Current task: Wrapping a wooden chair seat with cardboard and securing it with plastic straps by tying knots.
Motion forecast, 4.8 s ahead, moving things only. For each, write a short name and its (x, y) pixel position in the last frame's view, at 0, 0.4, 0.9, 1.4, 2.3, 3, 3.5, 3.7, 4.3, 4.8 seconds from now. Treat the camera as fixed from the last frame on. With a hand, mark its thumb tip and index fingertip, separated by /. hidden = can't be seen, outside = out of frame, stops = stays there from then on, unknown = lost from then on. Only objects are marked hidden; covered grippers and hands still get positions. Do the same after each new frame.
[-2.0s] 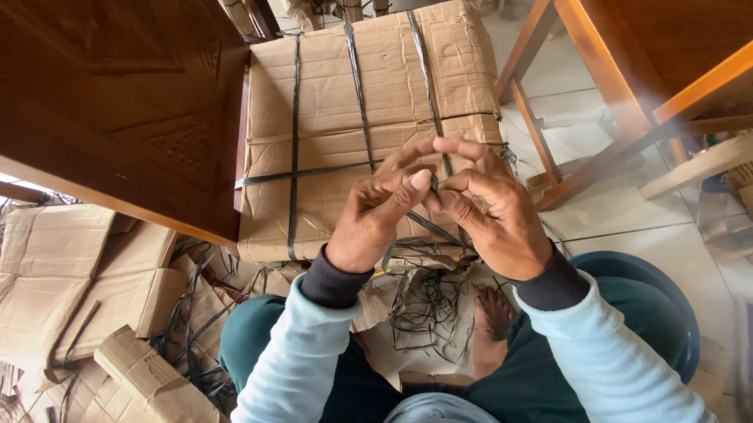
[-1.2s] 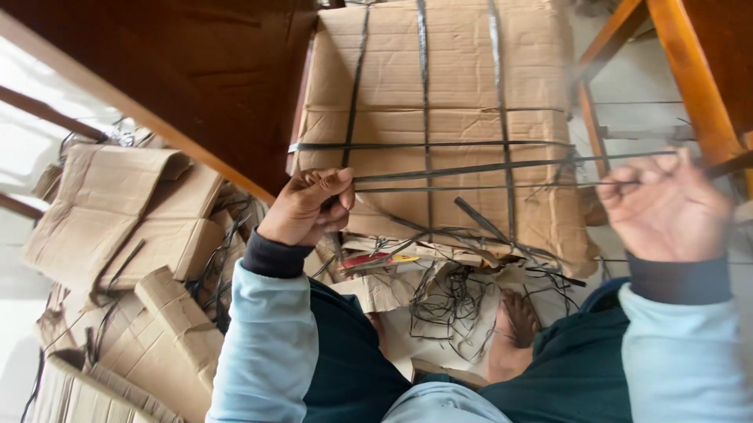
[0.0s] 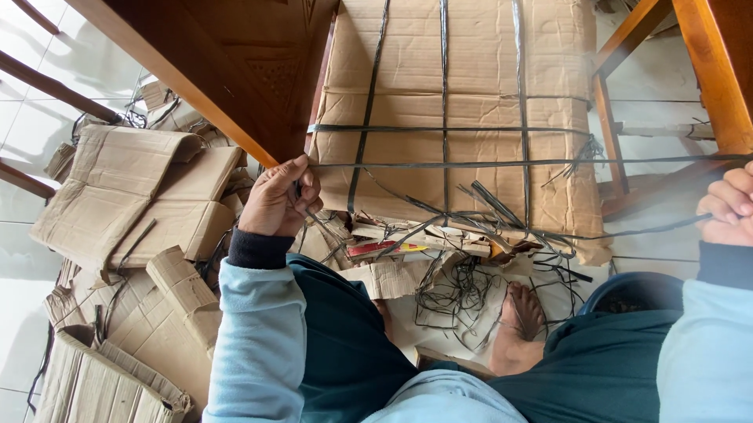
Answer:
long black plastic strap: (518, 163) (497, 171) (469, 220) (502, 201) (414, 177) (441, 145) (453, 165) (429, 153) (370, 170) (352, 178)
left hand: (298, 159)/(303, 181) (368, 205)/(378, 209) (413, 220)/(420, 227) (490, 203)/(497, 197) (363, 169)/(362, 166) (330, 158)/(336, 149) (453, 213)/(461, 193) (417, 192)/(424, 205) (388, 195)/(394, 205) (303, 157)/(325, 174)
right hand: outside (708, 167)/(745, 134) (550, 210)/(527, 221) (515, 187)/(507, 209) (442, 184)/(442, 186) (563, 144)/(544, 125) (463, 137)/(457, 116) (451, 135)/(432, 121) (356, 203)/(341, 129) (374, 197)/(375, 183)

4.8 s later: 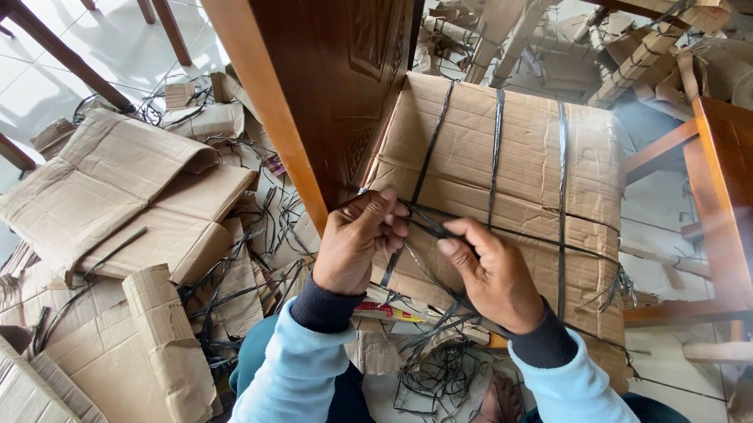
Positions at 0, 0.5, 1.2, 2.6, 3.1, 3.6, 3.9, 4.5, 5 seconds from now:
wooden chair with cardboard-wrapped seat: (466, 197) (466, 197) (466, 197) (466, 197) (466, 197) (469, 193) (481, 171) (488, 155) (504, 136)
long black plastic strap: (426, 221) (431, 231) (392, 211) (366, 240) (364, 254) (366, 239) (384, 222) (385, 199) (397, 168)
left hand: (388, 189)/(401, 210) (392, 209)/(390, 206) (267, 206)/(277, 230) (304, 213)/(311, 212) (341, 242)/(341, 223) (347, 222)/(335, 220) (366, 199)/(351, 199) (369, 170)/(354, 175) (383, 130)/(360, 127)
right hand: (442, 244)/(442, 232) (468, 240)/(467, 241) (448, 213)/(451, 221) (396, 271)/(389, 242) (461, 380)/(462, 342) (537, 342)/(552, 278) (568, 304)/(561, 242) (577, 292)/(568, 225) (619, 257)/(602, 193)

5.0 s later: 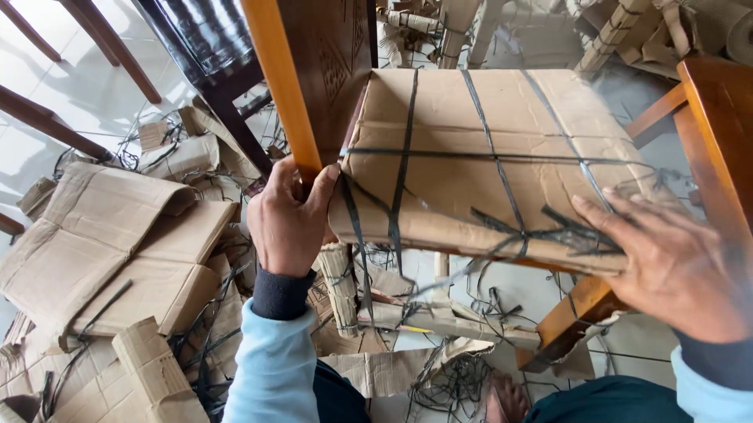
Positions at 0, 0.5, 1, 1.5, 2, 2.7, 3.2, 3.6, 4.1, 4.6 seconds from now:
wooden chair with cardboard-wrapped seat: (468, 150) (474, 133) stops
long black plastic strap: (352, 209) (358, 181) (354, 182) (293, 174) (288, 176) (288, 185) (270, 185) (269, 203) (271, 198) (264, 197)
left hand: (329, 171)/(305, 172) (297, 210)/(298, 212) (275, 206)/(280, 202) (260, 204)/(259, 192) (282, 209)/(275, 180) (285, 212)/(285, 224) (264, 199)/(260, 212) (292, 227)/(279, 172) (273, 187)/(301, 189) (270, 187)/(287, 195)
right hand: (612, 264)/(582, 199) (600, 230)/(590, 163) (594, 229)/(591, 165) (595, 226)/(589, 160) (593, 224)/(588, 159) (594, 223)/(591, 162) stops

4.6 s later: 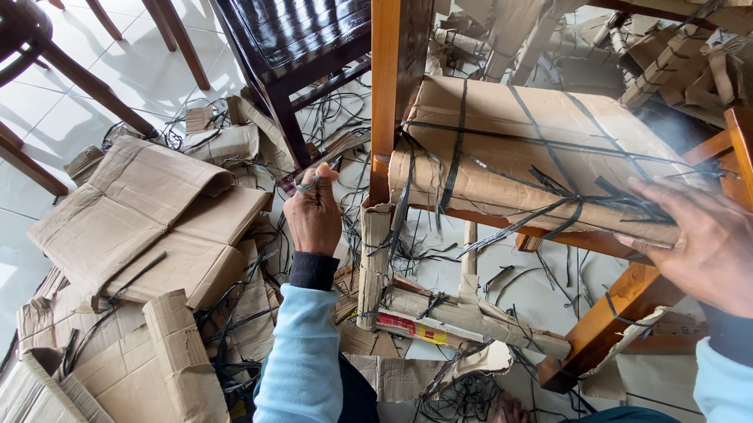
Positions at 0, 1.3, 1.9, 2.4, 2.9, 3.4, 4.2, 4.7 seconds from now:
long black plastic strap: (318, 179) (407, 182) (408, 183) (406, 190) (408, 190) (410, 184) (409, 191) (404, 201)
left hand: (326, 169)/(337, 180) (329, 206)/(332, 221) (345, 205)/(350, 201) (333, 213)/(356, 187) (361, 224)/(362, 183) (353, 193)/(358, 191) (384, 205)/(381, 196) (394, 224)/(392, 194)

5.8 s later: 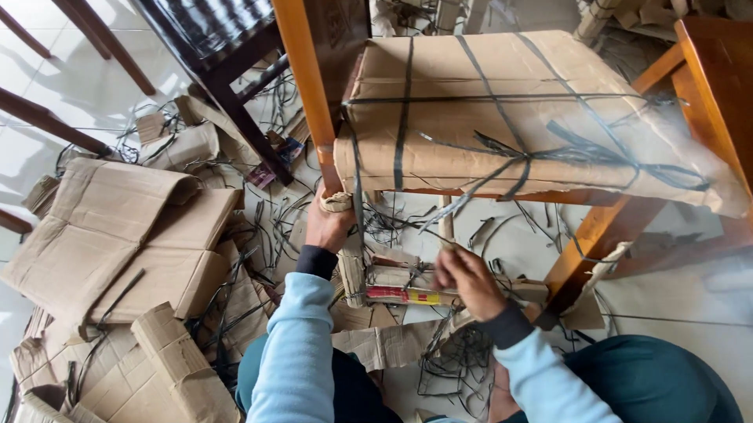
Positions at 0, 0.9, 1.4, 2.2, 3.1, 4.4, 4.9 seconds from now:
wooden chair with cardboard-wrapped seat: (471, 108) (459, 120) (452, 118) (477, 110) (487, 114) (486, 119) (478, 133)
long black plastic strap: (400, 221) (489, 238) (492, 240) (501, 237) (509, 232) (608, 258) (639, 215)
left hand: (365, 212)/(350, 181) (355, 221)/(338, 205) (348, 227)/(335, 204) (334, 244)/(318, 231) (470, 214)/(467, 217) (600, 262)/(577, 256) (589, 284)/(579, 276)
right hand: (444, 248)/(434, 264) (577, 275)/(621, 268) (571, 265)/(589, 271) (578, 266)/(587, 266) (588, 263)/(599, 266) (637, 208)/(628, 223) (671, 209)/(655, 218)

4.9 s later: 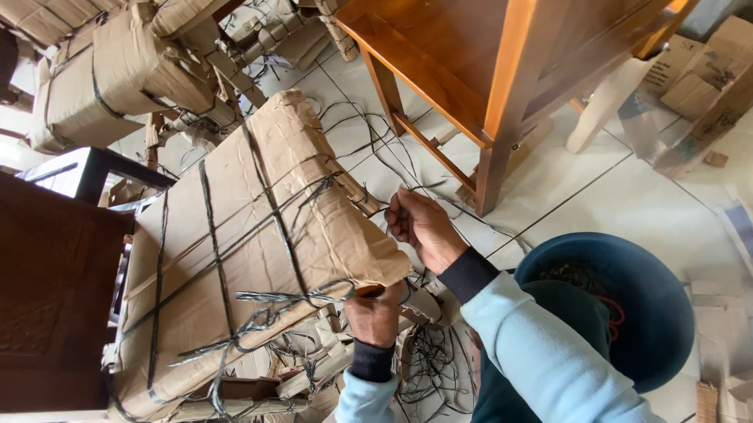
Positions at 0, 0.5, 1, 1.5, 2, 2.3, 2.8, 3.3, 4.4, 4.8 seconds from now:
wooden chair with cardboard-wrapped seat: (200, 256) (228, 272) (236, 272) (248, 275) (263, 262) (250, 271) stops
long black plastic strap: (382, 211) (416, 198) (411, 200) (405, 202) (407, 203) (402, 217) (400, 221) (201, 402) (266, 284) (258, 294)
left hand: (402, 281)/(394, 278) (429, 302)/(424, 302) (430, 297)/(424, 289) (443, 291)/(442, 280) (443, 291)/(447, 281) (418, 325)/(412, 313) outside (233, 416)/(258, 413) (308, 236)/(329, 228) (295, 254)/(315, 247)
right hand: (401, 189)/(395, 206) (406, 203)/(402, 227) (405, 203)/(403, 227) (406, 201)/(407, 222) (396, 211)/(399, 229) (394, 225)/(400, 234) (386, 228)/(393, 232) (369, 239)/(375, 245) (341, 229)/(350, 256) (333, 241)/(346, 268)

